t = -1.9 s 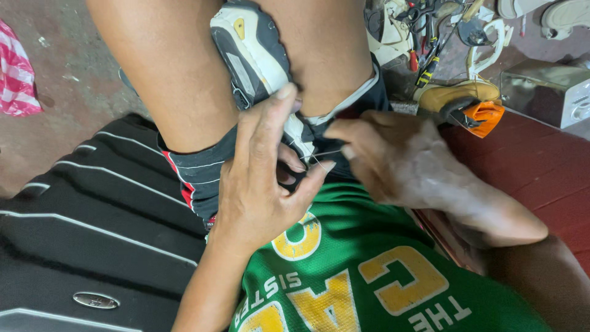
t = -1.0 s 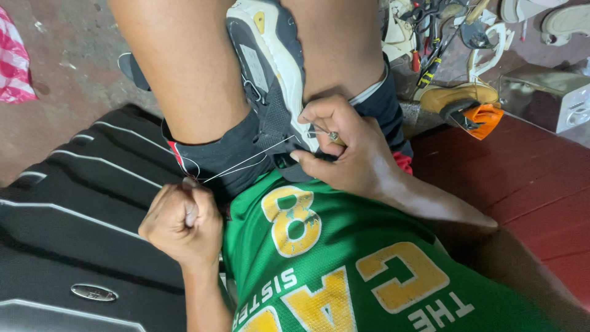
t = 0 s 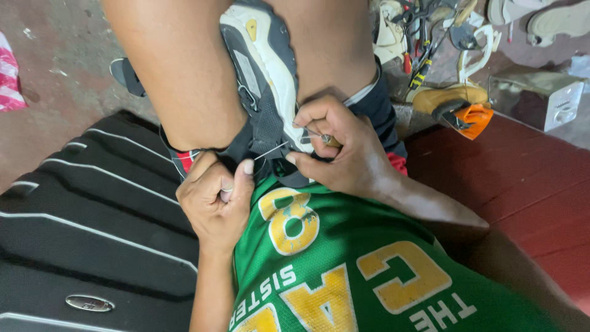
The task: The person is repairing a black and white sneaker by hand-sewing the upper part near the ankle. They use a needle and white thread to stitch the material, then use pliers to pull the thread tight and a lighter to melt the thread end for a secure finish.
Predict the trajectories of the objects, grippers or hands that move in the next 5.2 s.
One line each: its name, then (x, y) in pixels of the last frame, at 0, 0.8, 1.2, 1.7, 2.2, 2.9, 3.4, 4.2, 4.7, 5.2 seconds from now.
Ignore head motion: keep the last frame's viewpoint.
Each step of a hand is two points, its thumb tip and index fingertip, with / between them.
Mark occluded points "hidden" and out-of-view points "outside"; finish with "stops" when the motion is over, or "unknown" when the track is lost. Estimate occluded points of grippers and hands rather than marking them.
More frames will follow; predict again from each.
wooden-handled stitching awl: (327, 139) (312, 120) (339, 116) (345, 120) (325, 139) (326, 141) (325, 138) (320, 142) (321, 129) (318, 135)
white thread: (269, 151) (273, 156) (273, 152) (284, 156) (282, 151) (280, 154) (279, 153) (273, 155) (192, 130) (191, 125)
left hand: (250, 160)/(226, 190) (254, 161)/(225, 183) (245, 158)/(219, 185) (235, 164)/(245, 172) (280, 155)/(257, 172) (275, 160)/(244, 177) (266, 157)/(246, 176) (295, 159)/(252, 115) (300, 153)/(269, 114) (298, 154)/(263, 112)
right hand: (293, 156)/(299, 121) (313, 127)/(308, 113) (351, 128)/(348, 124) (334, 128)/(336, 140) (306, 148)/(315, 145) (315, 145)/(323, 148) (309, 144)/(318, 144) (346, 145)/(327, 137) (355, 137)/(331, 127) (340, 132)/(330, 129)

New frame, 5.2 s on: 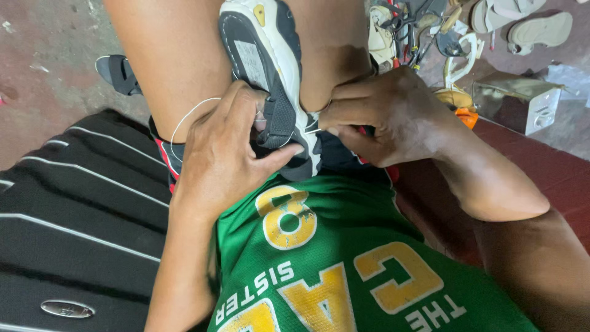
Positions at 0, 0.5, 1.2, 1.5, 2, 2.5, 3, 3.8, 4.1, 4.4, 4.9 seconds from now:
black and white shoe: (272, 88) (270, 92) (271, 92) (274, 91) (279, 89) (271, 90) (270, 88) (271, 81) (271, 74) (274, 71) (277, 73)
wooden-handled stitching awl: (318, 130) (310, 133) (312, 135) (313, 135) (318, 133) (314, 133) (311, 131) (329, 122) (354, 129) (342, 143) (328, 136)
white thread: (189, 115) (187, 117) (251, 152) (236, 166) (282, 156) (290, 139) (291, 138) (293, 140) (327, 129) (329, 148) (316, 149)
left hand: (297, 148)/(264, 104) (295, 151)/(262, 99) (223, 160)/(204, 147) (116, 179)/(71, 164) (254, 199)/(244, 201) (277, 148)/(279, 133) (286, 146)/(282, 139) (281, 154)/(280, 146) (315, 162)/(300, 143) (316, 143)/(314, 132) (295, 152)/(291, 114)
right hand: (340, 128)/(330, 125) (325, 130)/(323, 127) (330, 131)/(335, 131) (332, 133)/(334, 132) (331, 131)/(334, 127) (340, 134)/(332, 131) (337, 130)/(331, 130) (340, 127)/(382, 111) (345, 137)/(395, 125) (336, 157)/(372, 130) (337, 140)/(342, 131)

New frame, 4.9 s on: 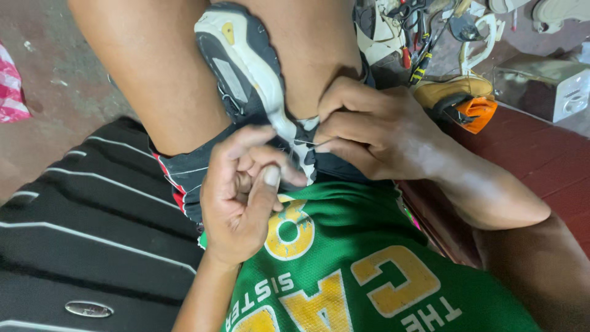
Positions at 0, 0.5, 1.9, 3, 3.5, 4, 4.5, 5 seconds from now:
black and white shoe: (251, 88) (249, 88) (254, 86) (253, 89) (253, 90) (255, 96) (257, 104) (255, 99)
wooden-handled stitching awl: (312, 144) (313, 133) (318, 141) (327, 136) (320, 160) (333, 159) (335, 156) (329, 150)
white thread: (297, 160) (298, 163) (308, 171) (306, 157) (306, 159) (277, 157) (270, 167) (244, 180)
left hand: (276, 164)/(268, 128) (310, 169)/(277, 113) (311, 172)/(271, 117) (309, 164)/(292, 116) (309, 166)/(290, 116) (269, 172)/(248, 152) (251, 183)/(227, 213) (167, 214)/(173, 252)
right hand: (322, 147)/(325, 138) (307, 142)/(299, 129) (304, 156)/(297, 142) (358, 139)/(341, 122) (325, 179)/(308, 121) (301, 186)/(300, 123) (294, 186)/(304, 127) (294, 163)/(305, 126)

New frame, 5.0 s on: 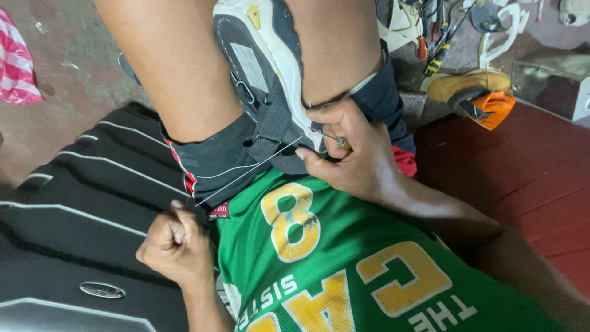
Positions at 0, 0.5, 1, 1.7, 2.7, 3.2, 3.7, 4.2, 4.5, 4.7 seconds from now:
black and white shoe: (267, 85) (264, 83) (274, 80) (273, 80) (269, 81) (263, 85) (267, 90) (265, 84) (271, 81) (278, 90)
wooden-handled stitching awl: (340, 141) (342, 141) (325, 121) (310, 112) (348, 109) (335, 129) (308, 142) (346, 117) (392, 91) (467, 52)
white thread: (251, 170) (267, 156) (274, 154) (281, 148) (290, 142) (290, 143) (287, 150) (275, 144) (292, 136) (304, 136)
left hand: (173, 200)/(178, 238) (256, 170)/(224, 156) (272, 164)/(237, 143) (261, 162)/(248, 162) (273, 169)/(275, 162) (288, 146)/(265, 162) (280, 161)/(252, 182) (269, 148)/(243, 144) (289, 143)/(251, 119) (284, 135)/(262, 127)
right hand: (304, 153)/(317, 115) (305, 176)/(327, 80) (340, 128)/(316, 94) (322, 118)/(321, 105) (331, 121)/(339, 127) (320, 139)/(327, 141) (311, 148)/(311, 134) (334, 122)/(340, 128) (417, 75)/(376, 91) (507, 19)/(460, 38)

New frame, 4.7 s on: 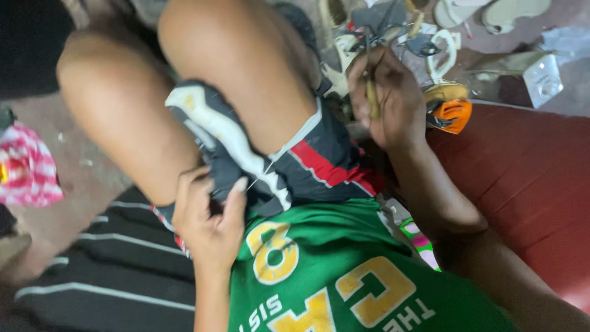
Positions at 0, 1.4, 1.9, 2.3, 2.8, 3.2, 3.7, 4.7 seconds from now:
black and white shoe: (229, 146) (229, 92) (225, 108) (220, 103) (202, 104) (196, 100) (189, 92) (202, 88)
white thread: (258, 178) (271, 132) (249, 147) (235, 143) (223, 141) (222, 138) (220, 133) (191, 157)
large metal scissors: hidden (380, 57) (383, 58) (379, 68) (359, 96) (347, 160) (341, 162) (351, 135)
left hand: (241, 180)/(220, 178) (245, 145)/(225, 144) (223, 150)/(211, 145) (216, 139)/(181, 119) (240, 145)/(217, 133) (240, 143)/(215, 133) (233, 137)/(217, 129) (205, 149)/(195, 143)
right hand: (388, 57)/(362, 76) (371, 49)/(374, 51) (375, 46)/(378, 68) (382, 69)/(380, 89) (402, 142)/(399, 148) (404, 202)/(411, 195) (404, 196)/(408, 196) (399, 199)/(405, 189)

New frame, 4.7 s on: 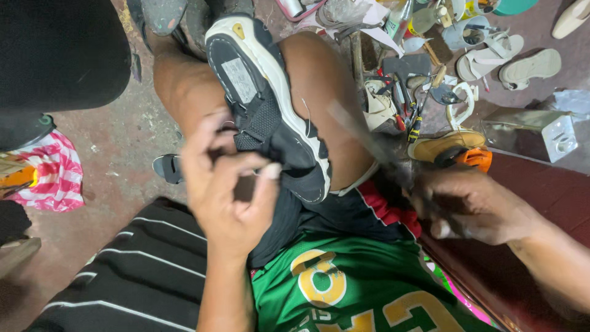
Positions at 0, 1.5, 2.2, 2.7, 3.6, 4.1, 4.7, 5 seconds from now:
black and white shoe: (267, 111) (283, 140) (285, 144) (284, 144) (282, 145) (287, 146) (287, 145) (286, 150)
white thread: (258, 172) (284, 188) stops
large metal scissors: (392, 161) (362, 164) stops
left hand: (262, 165)/(255, 159) (292, 125)/(297, 108) (287, 142)/(309, 115) (284, 126)/(295, 109) (275, 135)/(288, 116) (278, 123)/(294, 92) (276, 163)/(292, 122) (273, 157)/(292, 138)
right hand: (440, 226)/(445, 217) (384, 208)/(413, 187) (387, 208)/(416, 185) (389, 204)/(414, 184) (393, 206)/(422, 183) (390, 206)/(420, 184) stops

